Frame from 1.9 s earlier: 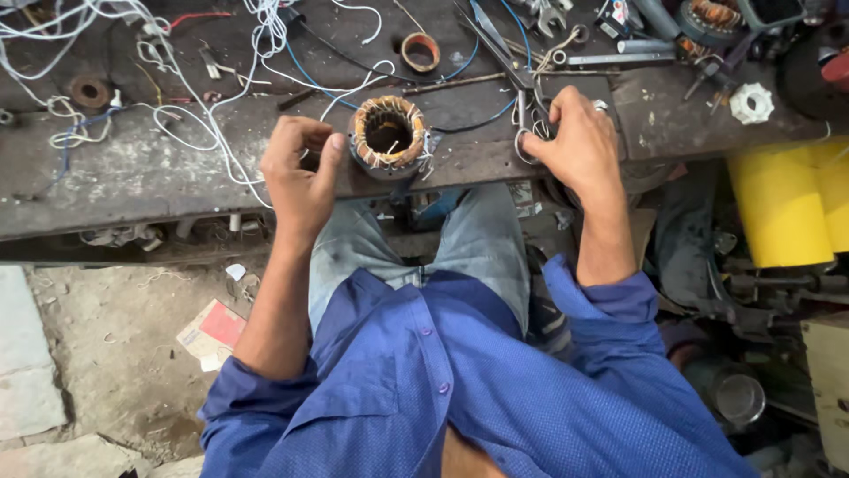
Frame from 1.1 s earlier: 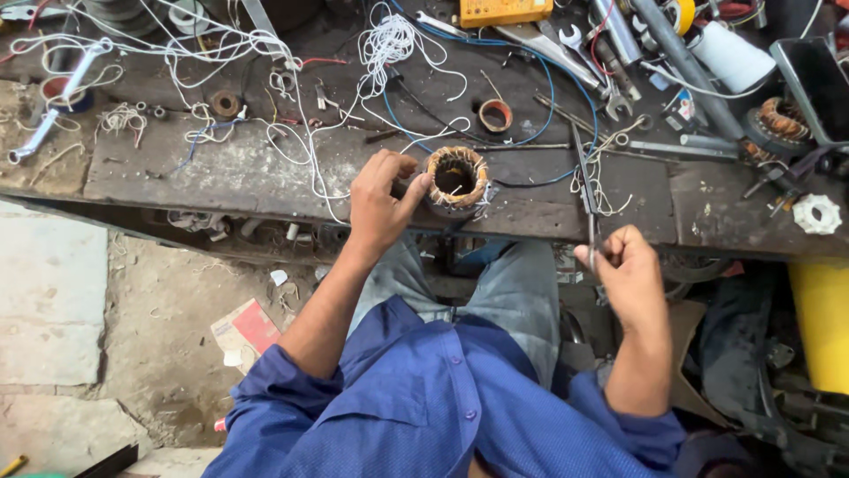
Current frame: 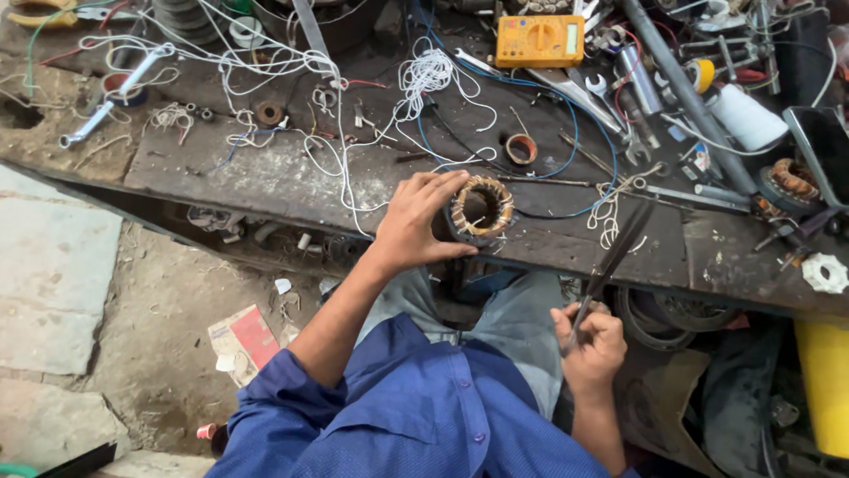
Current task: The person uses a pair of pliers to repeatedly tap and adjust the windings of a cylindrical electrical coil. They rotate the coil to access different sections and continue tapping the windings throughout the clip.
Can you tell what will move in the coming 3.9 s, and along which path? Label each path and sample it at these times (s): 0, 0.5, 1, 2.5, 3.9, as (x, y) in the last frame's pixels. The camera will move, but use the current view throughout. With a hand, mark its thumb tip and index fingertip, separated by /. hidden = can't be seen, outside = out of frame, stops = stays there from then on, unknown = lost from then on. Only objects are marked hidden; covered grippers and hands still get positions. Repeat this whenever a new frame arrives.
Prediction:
large metal scissors: (604, 272) (546, 267) (523, 314) (509, 292) (513, 306)
left hand: (471, 253)/(465, 174) (469, 249)/(462, 173) (461, 245)/(466, 172) (481, 238)/(473, 174) (486, 246)/(478, 171)
right hand: (555, 314)/(584, 324) (526, 323)/(554, 321) (498, 371)/(538, 350) (511, 351)/(492, 333) (560, 383)/(500, 362)

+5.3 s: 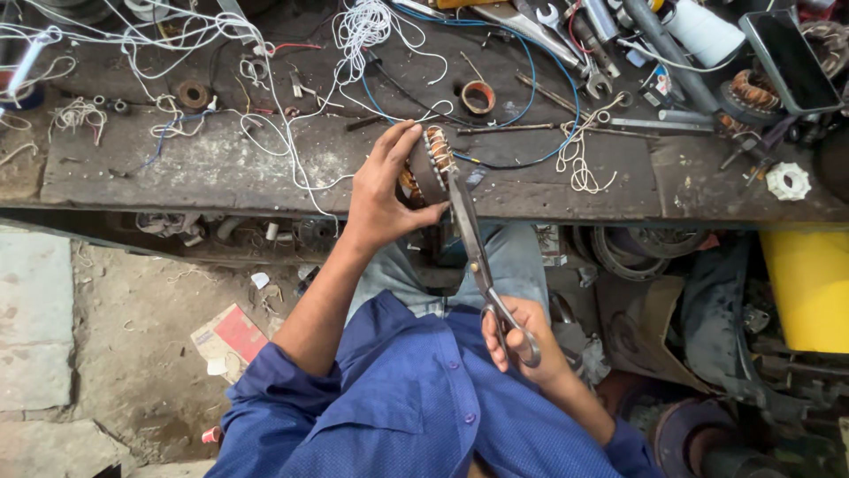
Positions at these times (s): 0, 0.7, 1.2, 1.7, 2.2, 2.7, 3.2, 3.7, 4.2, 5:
large metal scissors: (478, 268) (483, 265) (481, 263) (477, 260) (499, 233) (495, 249) (481, 250) (491, 254) (487, 251) (527, 193)
left hand: (443, 202)/(416, 124) (440, 208)/(419, 125) (435, 210)/(418, 124) (436, 207)/(416, 124) (443, 213)/(430, 141) (439, 193)/(402, 134) (441, 213)/(397, 164) (422, 194)/(424, 177) (422, 195)/(417, 186) (420, 197)/(419, 189)
right hand: (519, 335)/(494, 332) (528, 332)/(501, 328) (535, 334)/(503, 326) (541, 324)/(498, 322) (563, 297)/(493, 295) (551, 310)/(493, 309) (528, 311)/(481, 306) (520, 316)/(484, 304) (487, 319)/(477, 311) (513, 247)/(515, 245)

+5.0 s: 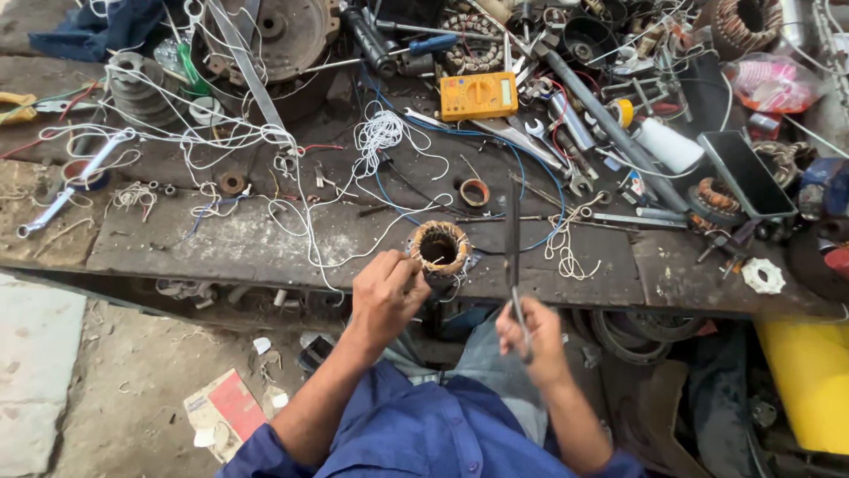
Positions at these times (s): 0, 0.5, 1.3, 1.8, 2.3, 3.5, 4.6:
cylindrical copper-wound stator coil: (438, 252) (439, 260) (442, 274) (448, 265) (446, 254) stops
large metal scissors: (513, 272) (527, 230) (521, 241) (531, 215) (534, 216) (527, 217) (514, 225)
left hand: (418, 274)/(417, 268) (423, 291)/(412, 275) (426, 293)/(426, 287) (432, 282)/(427, 281) outside/(479, 466) (451, 286)/(440, 265) (422, 277)/(415, 274)
right hand: (502, 321)/(505, 319) (510, 275)/(514, 279) (509, 289)/(513, 292) (515, 264)/(520, 270) (517, 263)/(522, 267) (512, 266)/(518, 268) (501, 280)/(510, 275)

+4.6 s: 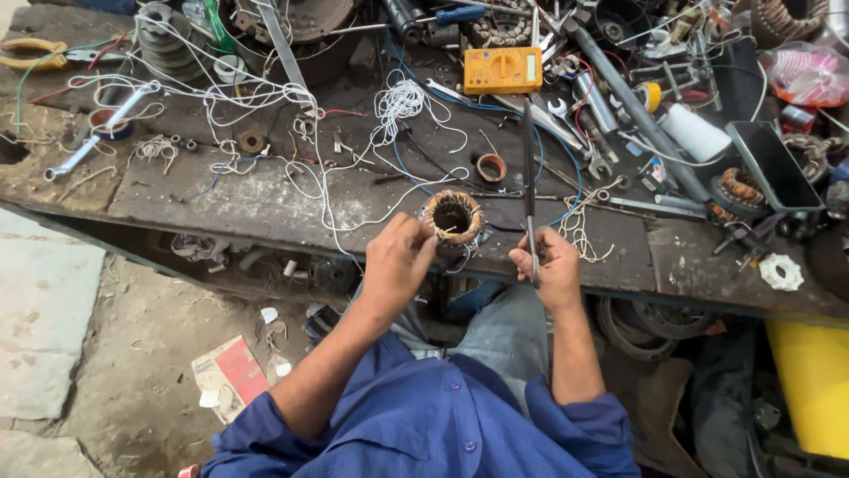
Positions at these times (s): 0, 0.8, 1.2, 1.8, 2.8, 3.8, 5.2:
cylindrical copper-wound stator coil: (452, 222) (459, 224) (470, 230) (467, 229) (466, 228) (455, 232) (431, 222)
large metal scissors: (529, 197) (534, 293) (485, 327) (484, 326) (489, 321) (492, 325) (458, 303)
left hand: (435, 238)/(428, 234) (434, 240)/(430, 234) (430, 232)/(430, 201) (450, 266)/(450, 202) (454, 269)/(444, 194) (442, 266)/(441, 193) (443, 256)/(423, 184)
right hand: (512, 251)/(521, 248) (570, 373)/(519, 346) (538, 392)/(498, 381) (535, 389)/(503, 387) (534, 383)/(514, 385) (530, 385)/(514, 378) (472, 367)/(457, 354)

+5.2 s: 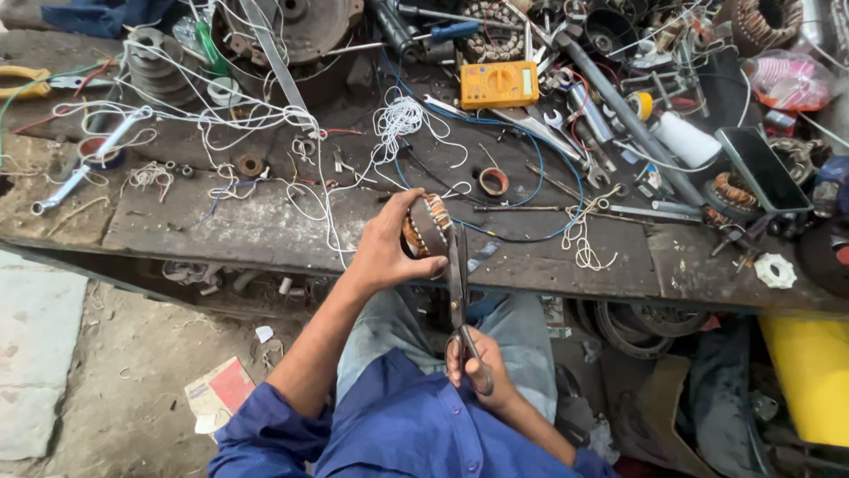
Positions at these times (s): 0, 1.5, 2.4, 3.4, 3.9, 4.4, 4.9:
cylindrical copper-wound stator coil: (427, 227) (427, 221) (430, 226) (466, 230) (474, 239) stops
large metal scissors: (458, 305) (460, 296) (463, 279) (622, 226) (613, 181) (597, 180) (601, 173)
left hand: (442, 260)/(419, 190) (442, 255)/(418, 188) (448, 249)/(412, 191) (471, 264)/(452, 217) (450, 257)/(460, 248) (454, 253)/(447, 234) (465, 254)/(469, 244)
right hand: (475, 368)/(458, 355) (463, 347)/(471, 353) (464, 324)/(469, 336) (588, 277)/(570, 259) (597, 213)/(573, 222) (582, 215)/(562, 225) (565, 214)/(561, 223)

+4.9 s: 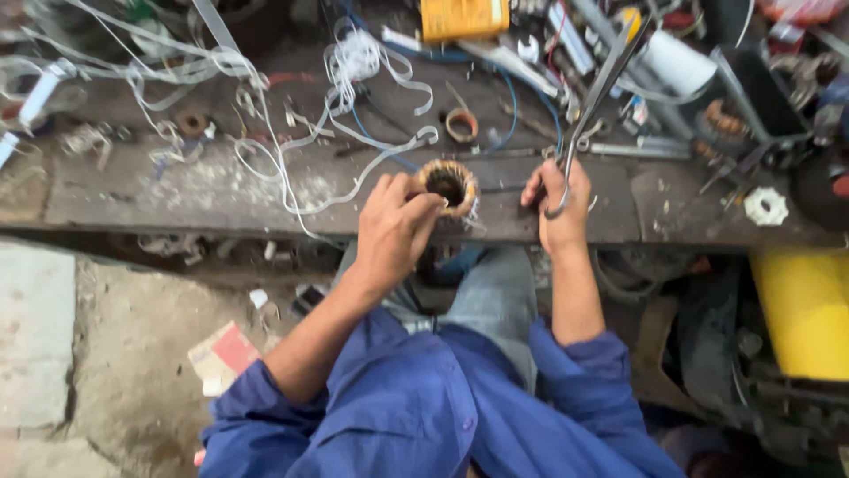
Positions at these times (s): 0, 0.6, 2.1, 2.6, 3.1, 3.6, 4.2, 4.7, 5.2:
left hand: (437, 211)/(440, 200) (428, 202)/(423, 196) (430, 221)/(432, 206) (417, 212)/(412, 208) (412, 212)/(410, 201) (430, 204)/(432, 188) (423, 216)/(422, 202) (416, 213)/(414, 207) (416, 198)/(409, 197)

